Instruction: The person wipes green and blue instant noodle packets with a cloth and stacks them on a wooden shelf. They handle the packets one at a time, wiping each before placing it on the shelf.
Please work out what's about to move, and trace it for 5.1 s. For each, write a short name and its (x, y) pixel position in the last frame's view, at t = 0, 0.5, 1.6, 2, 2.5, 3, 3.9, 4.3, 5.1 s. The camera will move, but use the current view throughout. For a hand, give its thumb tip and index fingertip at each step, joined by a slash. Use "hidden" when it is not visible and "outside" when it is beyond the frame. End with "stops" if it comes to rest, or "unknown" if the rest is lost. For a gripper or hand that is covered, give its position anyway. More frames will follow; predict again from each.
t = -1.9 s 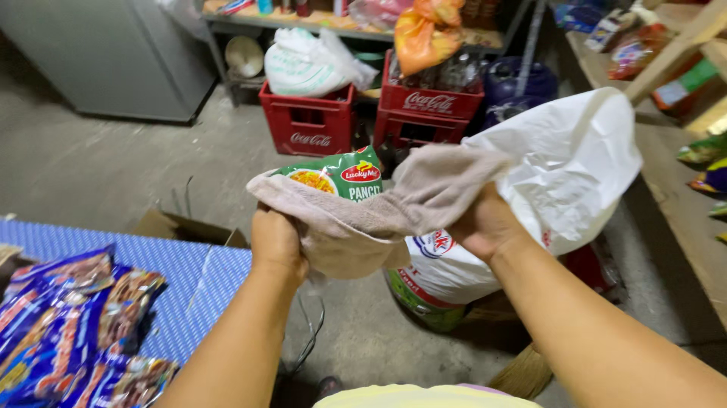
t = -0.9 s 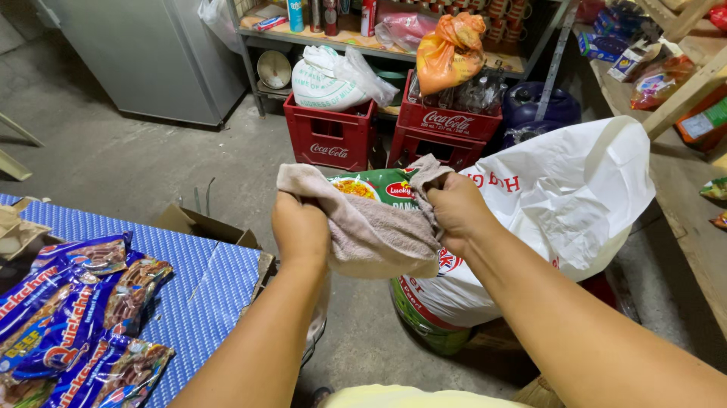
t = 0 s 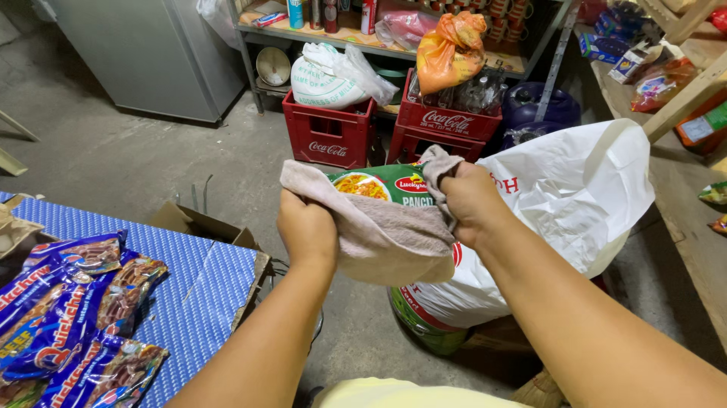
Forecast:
dark green Lucky Me noodle packet: (382, 187) (415, 185) (438, 174) (431, 171) (435, 165) (417, 187) (425, 197) (428, 196) (389, 186)
pale pinkish-beige cloth: (381, 235) (413, 240) (429, 231) (419, 237) (400, 221) (399, 233) (414, 249) (408, 249) (377, 236)
left hand: (313, 197)/(314, 185) (373, 221)/(375, 208) (374, 220)/(380, 191) (373, 215)/(380, 194) (336, 196)/(340, 180) (345, 194)/(350, 180) (365, 196)/(371, 182) (363, 203)/(369, 188) (305, 187)/(311, 171)
right hand: (429, 170)/(420, 166) (479, 144)/(461, 151) (511, 143)/(501, 141) (506, 144)/(496, 140) (499, 130)/(482, 134) (468, 137)/(452, 144) (468, 147)/(463, 158) (481, 147)/(468, 156) (448, 166)/(440, 164)

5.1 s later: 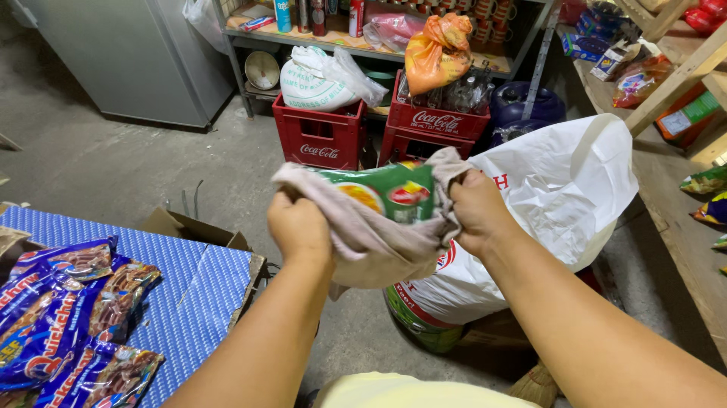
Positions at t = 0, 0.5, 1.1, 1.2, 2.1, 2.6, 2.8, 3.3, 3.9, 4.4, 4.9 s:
dark green Lucky Me noodle packet: (384, 190) (328, 170) (352, 196) (355, 197) (349, 185) (334, 180) (331, 184) (324, 192) (305, 196) (343, 152) (312, 190)
pale pinkish-beige cloth: (373, 240) (371, 230) (357, 250) (358, 250) (363, 239) (346, 231) (346, 235) (341, 240) (322, 245) (286, 168) (333, 242)
left hand: (300, 192)/(307, 176) (240, 193)/(263, 187) (278, 202)/(288, 203) (279, 206)/(291, 207) (267, 211)/(288, 202) (273, 228)/(287, 213) (265, 225)/(279, 211) (256, 226)/(268, 220) (254, 214)/(251, 211) (335, 199)/(303, 163) (296, 187)/(321, 187)
right hand: (443, 170)/(435, 168) (442, 174)/(425, 169) (395, 185)/(387, 185) (400, 189)/(389, 190) (430, 180)/(425, 200) (387, 190)/(376, 186) (379, 194)/(372, 181) (394, 190)/(391, 187) (364, 206)/(355, 207) (369, 194)/(368, 186) (337, 225)/(321, 216)

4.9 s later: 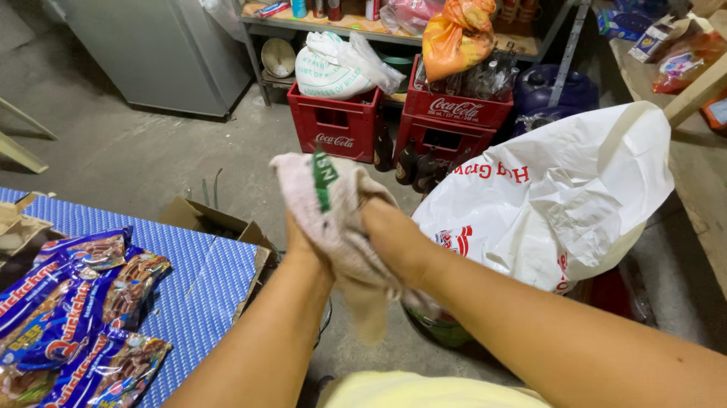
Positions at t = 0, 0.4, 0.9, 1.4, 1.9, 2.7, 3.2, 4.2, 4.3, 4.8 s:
dark green Lucky Me noodle packet: (324, 179) (377, 152) (348, 158) (316, 164) (347, 146) (305, 178) (312, 169) (290, 180) (286, 180) (234, 203)
pale pinkish-beige cloth: (344, 232) (363, 215) (393, 219) (343, 230) (366, 214) (340, 241) (317, 230) (306, 243) (299, 242) (260, 256)
left hand: (309, 176)/(334, 176) (342, 167)/(374, 159) (383, 189)/(366, 166) (258, 171)/(277, 166) (310, 161)/(314, 162) (216, 201)/(243, 191) (224, 202)/(231, 201) (208, 200)/(216, 188) (198, 204)/(208, 192) (120, 229)/(141, 215)
right hand: (348, 215)/(333, 206) (362, 182)/(355, 186) (400, 140)/(380, 151) (369, 187)/(354, 194) (400, 167)/(385, 182) (383, 197)/(373, 188) (381, 191)/(376, 177) (353, 218)/(343, 210) (355, 209)/(344, 200) (348, 153)/(313, 182)

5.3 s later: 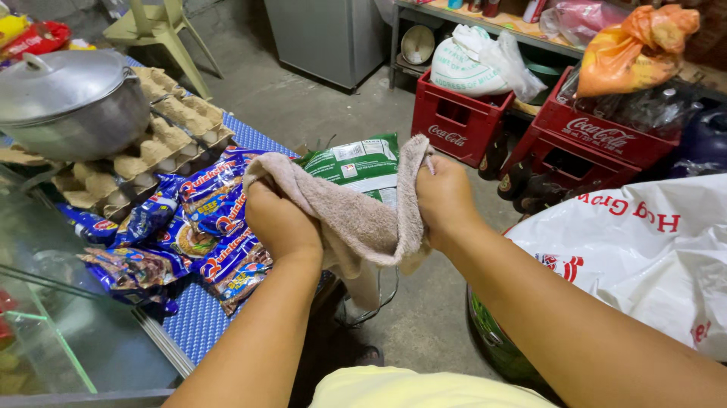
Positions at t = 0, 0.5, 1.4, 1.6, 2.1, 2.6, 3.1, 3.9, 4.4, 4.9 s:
dark green Lucky Me noodle packet: (354, 170) (319, 177) (339, 178) (321, 188) (280, 183) (302, 160) (355, 127) outside hidden hidden
pale pinkish-beige cloth: (354, 221) (338, 229) (337, 240) (338, 251) (282, 248) (282, 220) (290, 253) stops
left hand: (272, 175)/(284, 166) (250, 192)/(259, 184) (249, 167)/(261, 159) (232, 186)/(243, 180) (191, 198)/(208, 194) (210, 145)/(208, 148) (286, 103)/(289, 142) outside unknown
right hand: (412, 158)/(398, 162) (397, 184)/(386, 173) (401, 161)/(376, 170) (370, 187)/(356, 194) (339, 181)/(349, 187) (296, 160)/(295, 156) (378, 153)/(374, 115) outside unknown

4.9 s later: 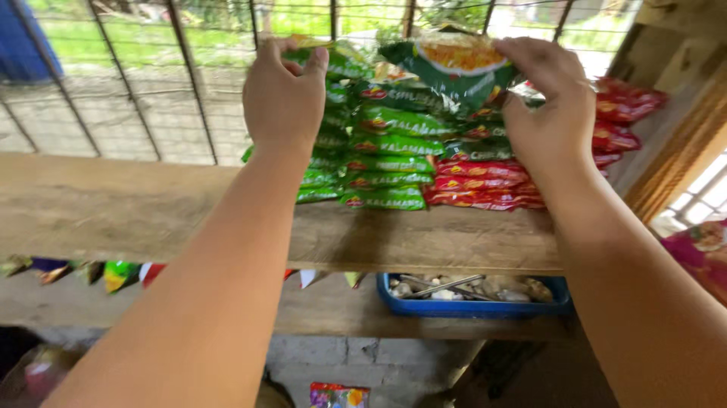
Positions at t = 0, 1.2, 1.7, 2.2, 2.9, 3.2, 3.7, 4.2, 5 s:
dark green Lucky Me noodle packet: (452, 68) (487, 75) (481, 72) (474, 73) hidden hidden hidden hidden hidden
left hand: (328, 55)/(295, 51) (410, 89)/(365, 23) (423, 91)/(406, 66) (430, 108)/(414, 47) outside/(59, 334) unknown
right hand: (515, 100)/(502, 53) (492, 88)/(489, 59) (489, 94)/(491, 53) (474, 101)/(480, 45) (21, 399)/(7, 364) unknown

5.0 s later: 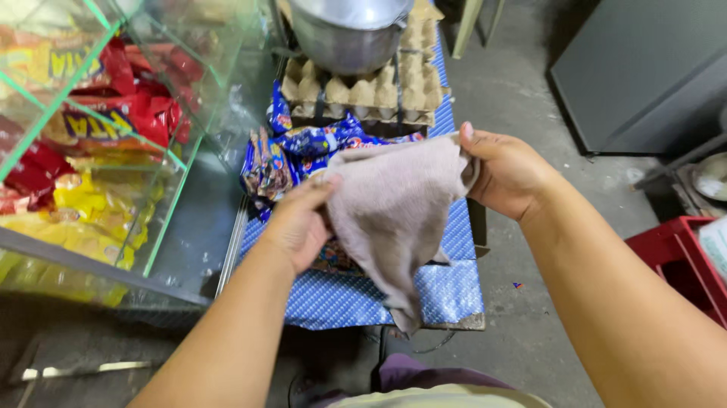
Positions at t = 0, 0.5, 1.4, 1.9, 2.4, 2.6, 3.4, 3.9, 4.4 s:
pale pinkish-beige cloth: (392, 210) (426, 178) (492, 161) (520, 146) (537, 82) (568, 70) (653, 83) (677, 125) (654, 160)
left hand: (339, 178)/(351, 175) (331, 146)/(333, 153) (412, 141)/(431, 167) (394, 51)/(422, 66) outside outside outside outside (608, 57)/(613, 42)
right hand: (466, 127)/(441, 143) (545, 89)/(528, 90) (620, 109)/(577, 122) (640, 102)/(573, 102) (710, 47)/(625, 34) outside/(660, 18) outside outside outside

